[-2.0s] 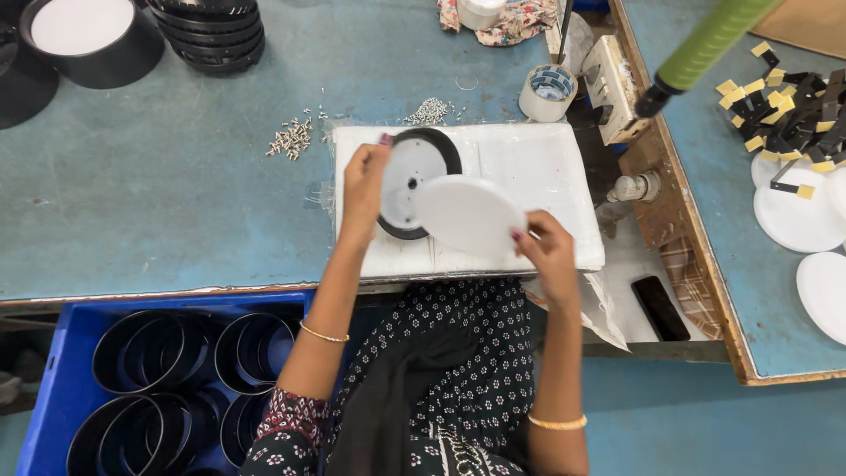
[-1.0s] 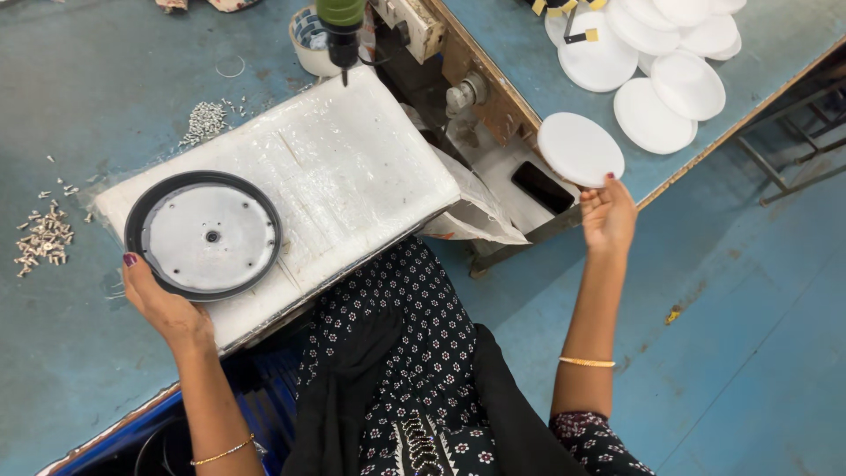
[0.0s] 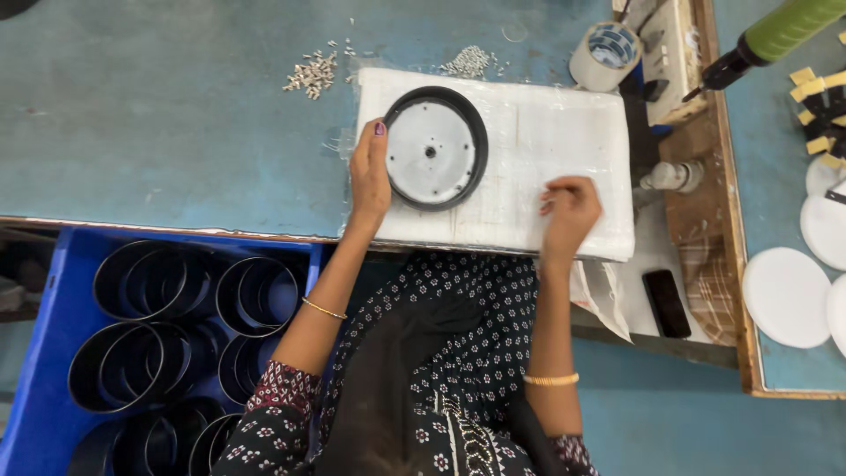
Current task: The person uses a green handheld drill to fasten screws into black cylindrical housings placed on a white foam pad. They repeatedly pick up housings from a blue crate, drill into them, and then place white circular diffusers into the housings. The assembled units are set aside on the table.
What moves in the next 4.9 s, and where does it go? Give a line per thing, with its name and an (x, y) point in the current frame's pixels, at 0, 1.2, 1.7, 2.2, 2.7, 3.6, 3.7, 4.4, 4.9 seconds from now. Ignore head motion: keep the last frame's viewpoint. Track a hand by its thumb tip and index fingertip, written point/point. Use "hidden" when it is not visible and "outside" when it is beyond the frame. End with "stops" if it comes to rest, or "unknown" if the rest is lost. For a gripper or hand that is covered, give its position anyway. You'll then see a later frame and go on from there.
black round base with white plate: (432, 148) outside stops
black cylindrical housing: hidden hidden hidden (121, 6) (379, 92) (528, 177) (525, 169) (513, 165) (511, 164)
green electric screwdriver: (780, 34) (780, 34) (780, 34) (780, 34) (780, 34) (780, 34) (780, 34) outside outside
white diffuser disc: hidden hidden hidden outside (272, 72) (511, 208) (512, 206) (500, 197) (499, 196)
left hand: (379, 128)/(389, 125) outside unknown
right hand: (565, 195)/(560, 188) (555, 179)/(547, 182) (558, 183)/(550, 183) (558, 182)/(549, 181) (395, 224)/(450, 150) (563, 240)/(605, 169) (658, 166)/(728, 124) outside outside

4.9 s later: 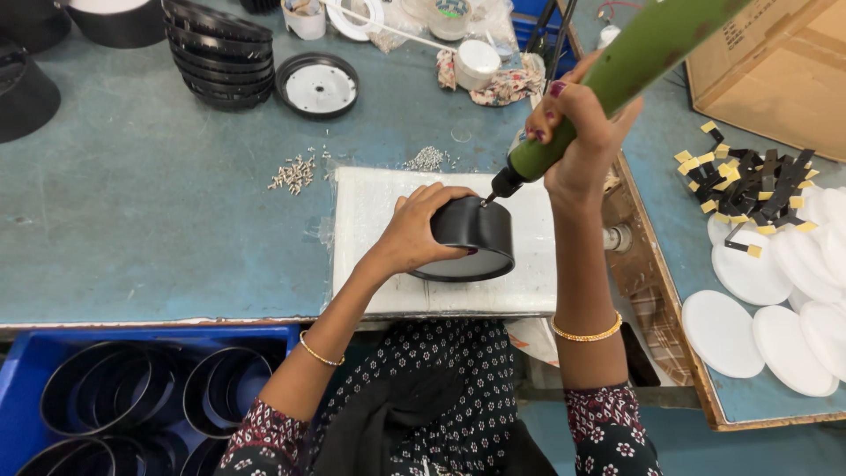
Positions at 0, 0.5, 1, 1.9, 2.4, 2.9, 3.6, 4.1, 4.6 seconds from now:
green electric screwdriver: (615, 82) (614, 86) (601, 91) (548, 74) (536, 76) (582, 74) (636, 79) (596, 90) (579, 105)
white diffuser disc: (463, 266) (465, 261) (466, 259) (476, 253) (466, 253) (476, 248) (459, 253) (476, 263) (480, 266)
small silver screw: (484, 204) (483, 199) (485, 199) (474, 168) (325, 156) hidden hidden hidden hidden
left hand: (472, 256)/(472, 201) (473, 253)/(474, 196) (473, 251)/(472, 194) (472, 177)/(468, 178) (334, 156)/(316, 144) (445, 259)/(433, 209) (447, 243)/(427, 197) (507, 250)/(470, 195) (507, 254)/(469, 201)
right hand: (563, 88)/(571, 83) (562, 105)/(576, 87) (557, 97)/(566, 87) (537, 49)/(563, 39) (510, 69)/(529, 61) (561, 63)/(593, 48) (607, 62)/(636, 50) (560, 77)/(565, 84) (554, 84)/(562, 82)

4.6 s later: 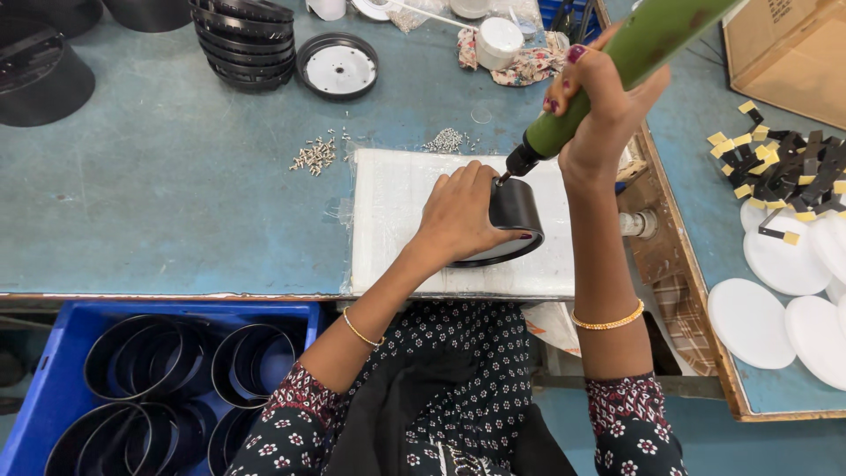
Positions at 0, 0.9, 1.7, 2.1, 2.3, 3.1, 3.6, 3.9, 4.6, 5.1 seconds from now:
black cylindrical housing: (502, 221) (500, 220) (494, 219) (497, 218) (497, 218) (474, 233) (458, 233) (455, 236) (443, 238) (432, 244)
green electric screwdriver: (615, 73) (611, 68) (553, 55) (562, 55) (567, 52) (645, 88) (758, 115) stops
black bracket strip with yellow tape: hidden hidden hidden hidden hidden (487, 227) (447, 215) (446, 218) (556, 305) outside
black ribbed round base: hidden hidden hidden hidden hidden (476, 244) (457, 237) (453, 240) (443, 244) (431, 252)
left hand: (529, 239)/(491, 184) (523, 218)/(503, 172) (470, 174)/(463, 176) (364, 128)/(359, 128) (338, 125)/(327, 123) (456, 279)/(459, 258) (438, 269)/(428, 254) (423, 265)/(428, 252) (412, 271)/(419, 264) (397, 282)/(407, 277)
right hand: (586, 54)/(595, 52) (568, 63)/(577, 61) (528, 34)/(548, 31) (533, 46)/(559, 32) (535, 45)/(560, 33) (612, 83)/(661, 61) (450, 233)/(471, 227) (448, 233)/(466, 241) (626, 316)/(621, 312) outside

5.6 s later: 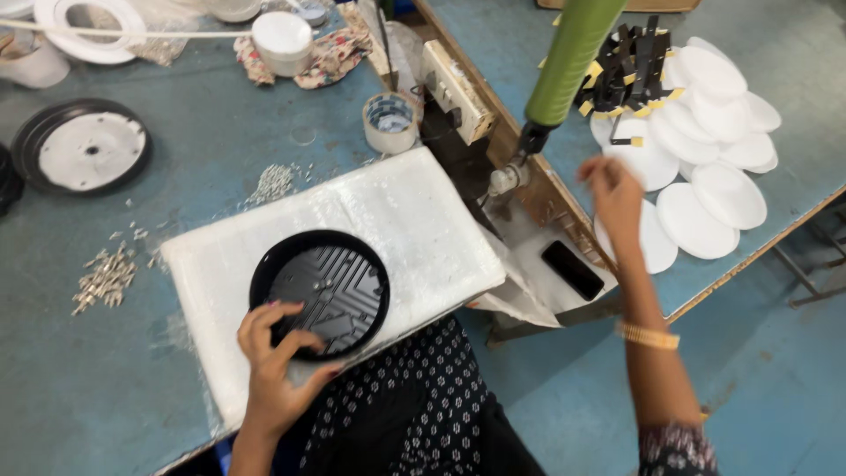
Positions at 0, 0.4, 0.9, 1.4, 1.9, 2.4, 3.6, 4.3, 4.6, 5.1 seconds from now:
black cylindrical housing: (320, 295) (338, 278) (377, 244) (356, 258) (229, 334) outside outside outside outside outside
black ribbed round base: (324, 300) (344, 280) (380, 260) (349, 255) (342, 242) (351, 223) (351, 219) (347, 226) (332, 232) (327, 250)
white diffuser disc: hidden hidden (376, 265) (347, 260) (337, 246) (347, 226) (346, 222) (340, 231) (325, 238) (330, 273)
left hand: (336, 361)/(319, 353) (351, 339)/(340, 340) (289, 262)/(313, 258) (345, 290)/(305, 270) (127, 384)/(186, 347) outside outside outside (119, 417)/(126, 411) (332, 276)/(319, 238)
right hand: (596, 167)/(586, 172) (425, 243)/(414, 226) (408, 251)/(401, 217) (403, 234)/(381, 217) (401, 232)/(391, 213) (418, 215)/(414, 217) (414, 209)/(413, 214) (391, 218)/(393, 220) (369, 222)/(377, 208) (422, 157)/(422, 147)

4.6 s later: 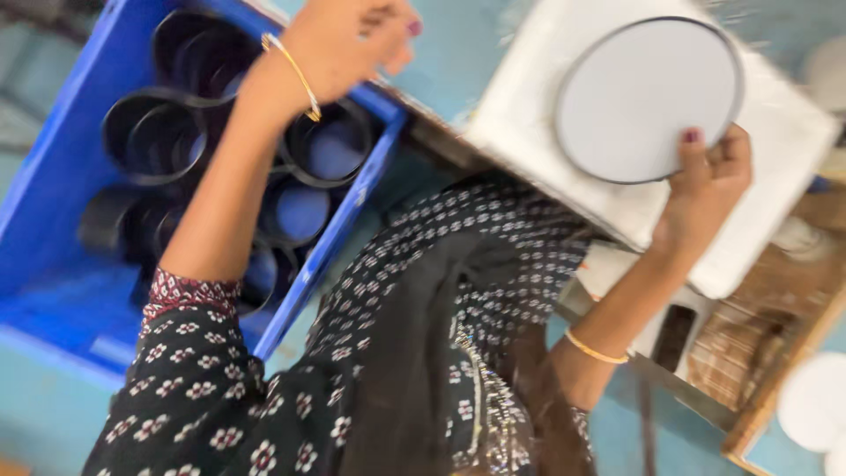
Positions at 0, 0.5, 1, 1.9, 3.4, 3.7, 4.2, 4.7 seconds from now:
black ribbed round base: (649, 100) (663, 114) (693, 132) (699, 130) (639, 96) (659, 100) (696, 128) (700, 133)
white diffuser disc: (649, 99) (650, 136) (680, 153) (681, 148) (623, 113) (644, 120) (685, 149) (689, 155)
left hand: (406, 36)/(403, 36) (633, 138)/(672, 97) (681, 162)/(690, 125) (682, 155)/(705, 113) (640, 117)/(698, 72) (651, 121)/(723, 68) (675, 152)/(705, 116) (679, 156)/(707, 123)
right hand: (689, 133)/(711, 133) outside outside outside outside outside outside outside

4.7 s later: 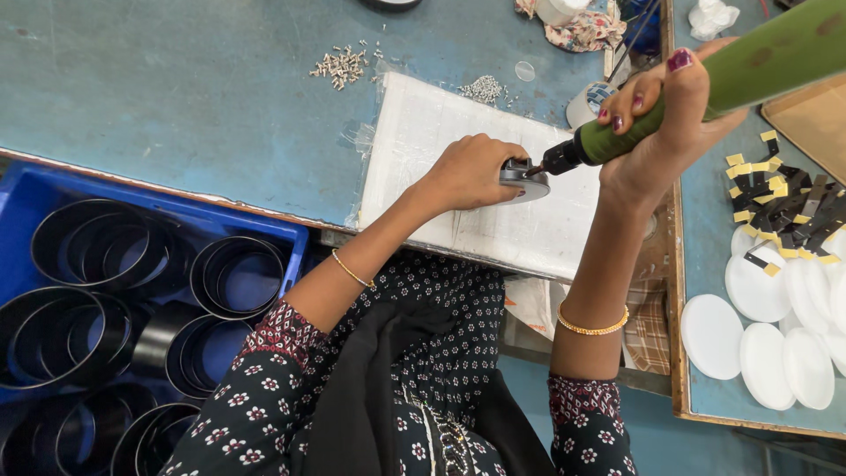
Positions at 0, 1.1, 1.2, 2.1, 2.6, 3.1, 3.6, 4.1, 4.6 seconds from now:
green electric screwdriver: (701, 87) (708, 85) (702, 83) (841, 115) stops
black ribbed round base: (521, 176) (515, 171) (512, 171) (421, 126) (415, 125) (437, 147) (445, 155) (446, 164) (440, 148)
white diffuser disc: (522, 192) (511, 187) (508, 187) (421, 125) (414, 124) (437, 146) (445, 155) (444, 164) (454, 158)
left hand: (516, 194)/(523, 169) (511, 191)/(515, 160) (506, 190)/(511, 158) (382, 106)/(402, 100) (376, 107)/(397, 98) (399, 112)/(414, 113) (397, 118)/(399, 152) (401, 123)/(402, 155) (433, 116)/(419, 126)
right hand: (690, 58)/(690, 70) (714, 17)/(711, 26) (709, 22)/(711, 23) (530, 166)/(521, 156) (469, 181)/(472, 181) (522, 87)/(518, 75) (498, 148)/(494, 125) (484, 121)/(487, 131) (492, 123)/(495, 119)

